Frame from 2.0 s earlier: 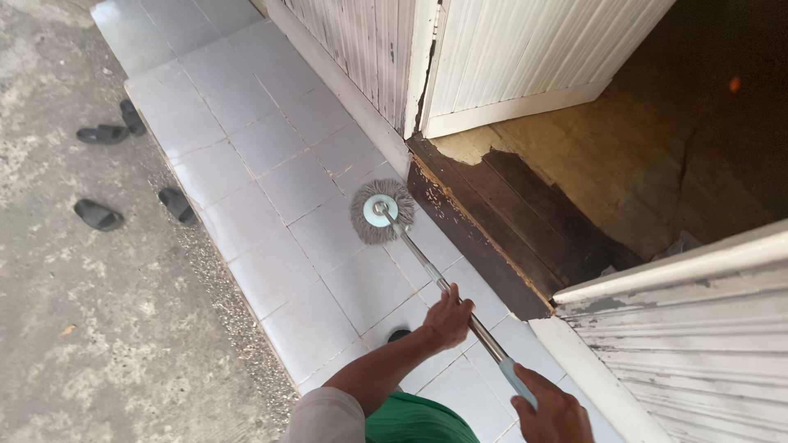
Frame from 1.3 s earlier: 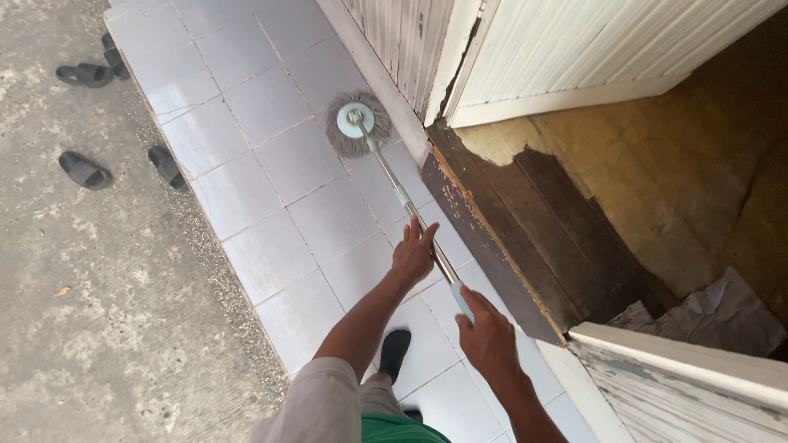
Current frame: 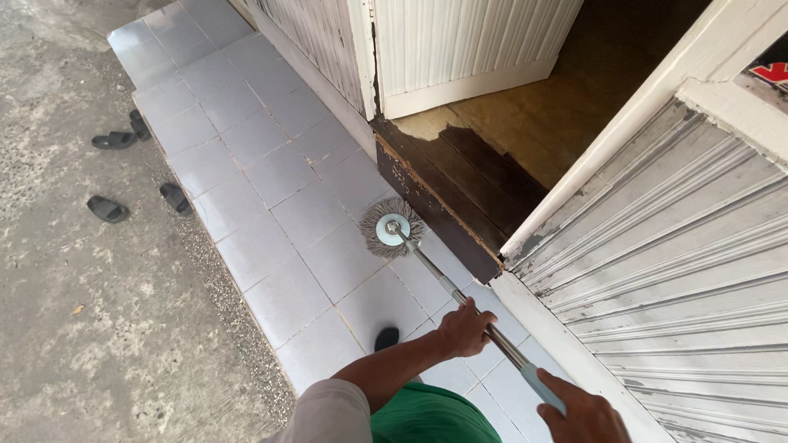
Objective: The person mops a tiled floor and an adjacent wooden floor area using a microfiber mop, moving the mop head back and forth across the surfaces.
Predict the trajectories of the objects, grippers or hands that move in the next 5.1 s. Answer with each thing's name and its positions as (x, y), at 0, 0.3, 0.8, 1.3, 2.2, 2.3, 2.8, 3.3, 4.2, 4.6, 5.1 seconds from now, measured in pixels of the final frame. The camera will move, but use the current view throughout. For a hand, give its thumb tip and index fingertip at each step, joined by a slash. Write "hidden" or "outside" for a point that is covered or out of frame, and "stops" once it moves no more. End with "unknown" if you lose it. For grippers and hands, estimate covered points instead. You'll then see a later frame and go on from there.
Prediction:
spin mop with steel handle and round grey head: (448, 285) (435, 276) (380, 232) (378, 233) (472, 318) (467, 314) (391, 246) (377, 236) (437, 327) (383, 276) (341, 240)
left hand: (489, 342)/(494, 319) (473, 327)/(474, 317) (414, 283)/(415, 260) (414, 283)/(415, 261) (522, 380)/(521, 362) (513, 373)/(513, 356) (430, 296)/(432, 274) (423, 288)/(418, 266) (507, 377)/(512, 372) (435, 323)/(441, 318) (384, 277)/(388, 264)
right hand: (541, 409)/(541, 370) (526, 396)/(523, 356) (436, 318)/(439, 293) (437, 321)/(439, 293) outside/(587, 416) outside/(579, 409) (464, 338)/(462, 309) (447, 323)/(445, 294) (565, 439)/(561, 402) (475, 380)/(469, 342) (402, 319)/(403, 291)

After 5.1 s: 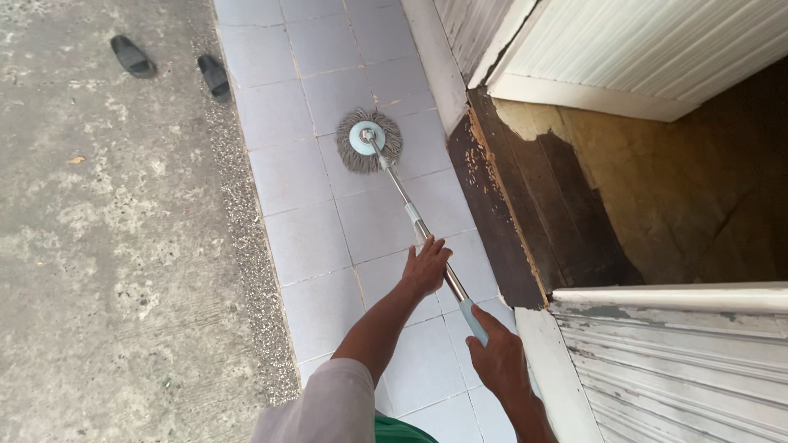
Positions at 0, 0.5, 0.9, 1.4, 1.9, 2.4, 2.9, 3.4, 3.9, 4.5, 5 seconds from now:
spin mop with steel handle and round grey head: (412, 214) (436, 281) (459, 358) (435, 316) (394, 232) (402, 264) (434, 348) (396, 325) (358, 230) (392, 301) (414, 367)
left hand: (440, 268)/(448, 255) (474, 337)/(476, 326) (524, 437)/(530, 429) (493, 377)/(496, 375) (427, 285)/(434, 275) (437, 312)/(438, 303) (497, 413)/(499, 405) (447, 379)/(452, 378) (391, 276)/(398, 264) (451, 343)/(441, 341) (488, 423)/(491, 413)
right hand: (469, 340)/(478, 307) (523, 431)/(528, 389) outside outside/(547, 429) (464, 360)/(470, 325) (486, 406)/(486, 363) outside outside/(502, 429) (425, 354)/(431, 316) outside/(506, 398) outside

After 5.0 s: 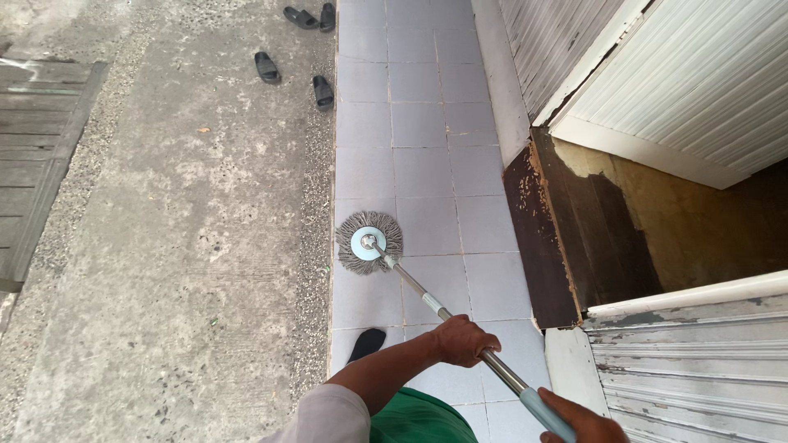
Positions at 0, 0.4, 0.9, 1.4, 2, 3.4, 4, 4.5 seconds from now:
spin mop with steel handle and round grey head: (432, 302) (402, 258) (390, 200) (415, 245) (469, 308) (466, 267) (475, 300) (472, 227)
left hand: (488, 357)/(493, 351) (439, 309)/(445, 304) (411, 250)/(416, 231) (450, 297)/(447, 280) (499, 373)/(518, 348) (481, 329)/(492, 316) (493, 366)/(502, 362) (475, 279)/(488, 271)
right hand: (544, 436)/(541, 389) (479, 372)/(482, 340) (438, 288)/(444, 260) (506, 346)/(497, 313) outside/(553, 422) (515, 393)/(523, 367) outside/(540, 417) (501, 320)/(512, 304)

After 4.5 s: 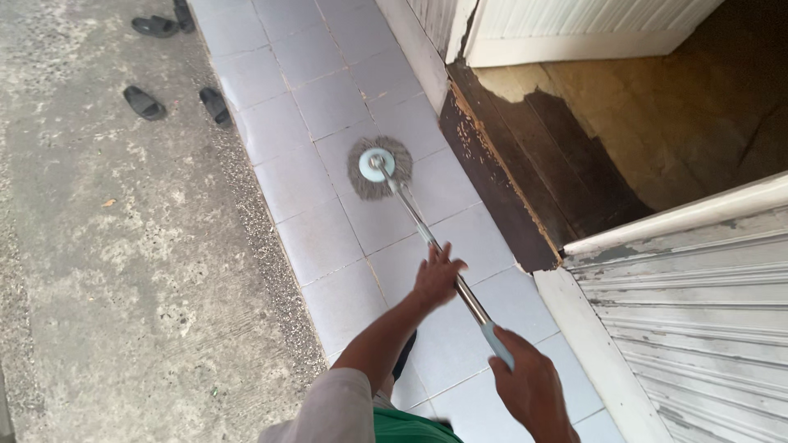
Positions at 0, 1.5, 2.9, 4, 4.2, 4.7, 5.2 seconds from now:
spin mop with steel handle and round grey head: (426, 235) (560, 389) (509, 294) (588, 404) (547, 358) (502, 259) (541, 337)
left hand: (455, 284)/(465, 268) outside/(597, 434) (525, 348)/(527, 314) outside/(610, 438) (564, 410)/(568, 390) (530, 328)/(528, 294) (563, 382)/(564, 369)
right hand: (494, 359)/(501, 329) outside outside/(610, 425) outside outside (581, 404)/(585, 365) outside

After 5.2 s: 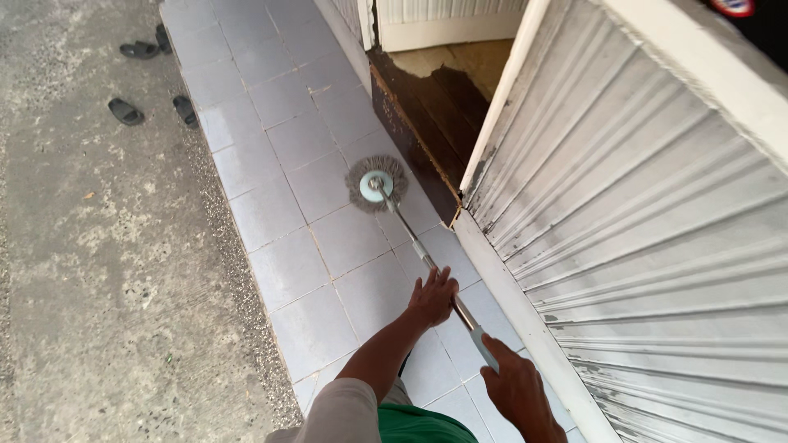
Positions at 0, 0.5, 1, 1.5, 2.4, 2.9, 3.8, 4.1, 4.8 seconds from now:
spin mop with steel handle and round grey head: (421, 250) (462, 363) (440, 343) (381, 261) (379, 286) (411, 351) (328, 245) (326, 247) (372, 346)
left hand: (450, 298)/(453, 290) (525, 423)/(513, 413) (491, 391)/(496, 390) (426, 307)/(432, 291) (437, 330)/(433, 324) (486, 414)/(486, 405) (376, 291)/(384, 278) (371, 295)/(377, 281) (447, 394)/(454, 386)
right hand: (484, 371)/(487, 334) outside outside (450, 368)/(450, 334) (456, 400)/(458, 362) outside (379, 339)/(383, 310) (379, 347)/(381, 313) outside/(512, 425)

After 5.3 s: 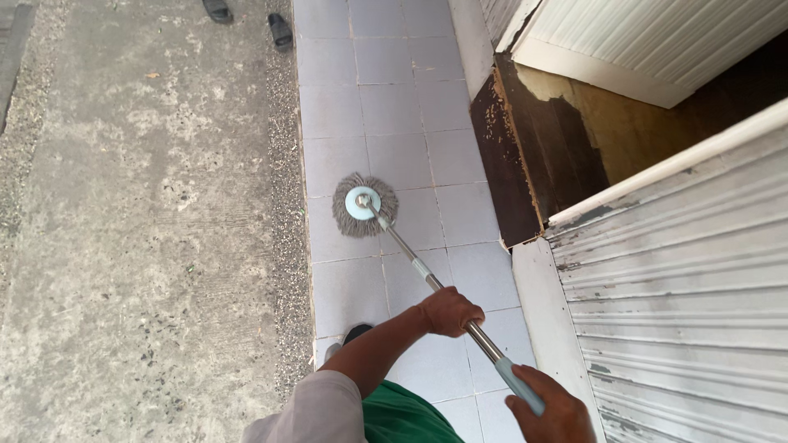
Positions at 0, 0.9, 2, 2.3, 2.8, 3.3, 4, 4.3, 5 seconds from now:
spin mop with steel handle and round grey head: (421, 267) (411, 238) (406, 269) (382, 223) (387, 218) (436, 309) (483, 333) (471, 285) (517, 357)
left hand: (473, 327)/(474, 324) (444, 286)/(450, 279) (461, 319)/(465, 314) (415, 273)/(422, 269) (406, 274)/(413, 249) (473, 366)/(477, 334) (500, 398)/(522, 377) (477, 340)/(496, 324) (524, 413)/(535, 380)
right hand: (507, 399)/(517, 369) (483, 357)/(484, 320) (508, 397)/(511, 361) (452, 330)/(458, 303) (448, 323)/(451, 294) outside/(546, 413) outside (539, 429)/(548, 402) outside

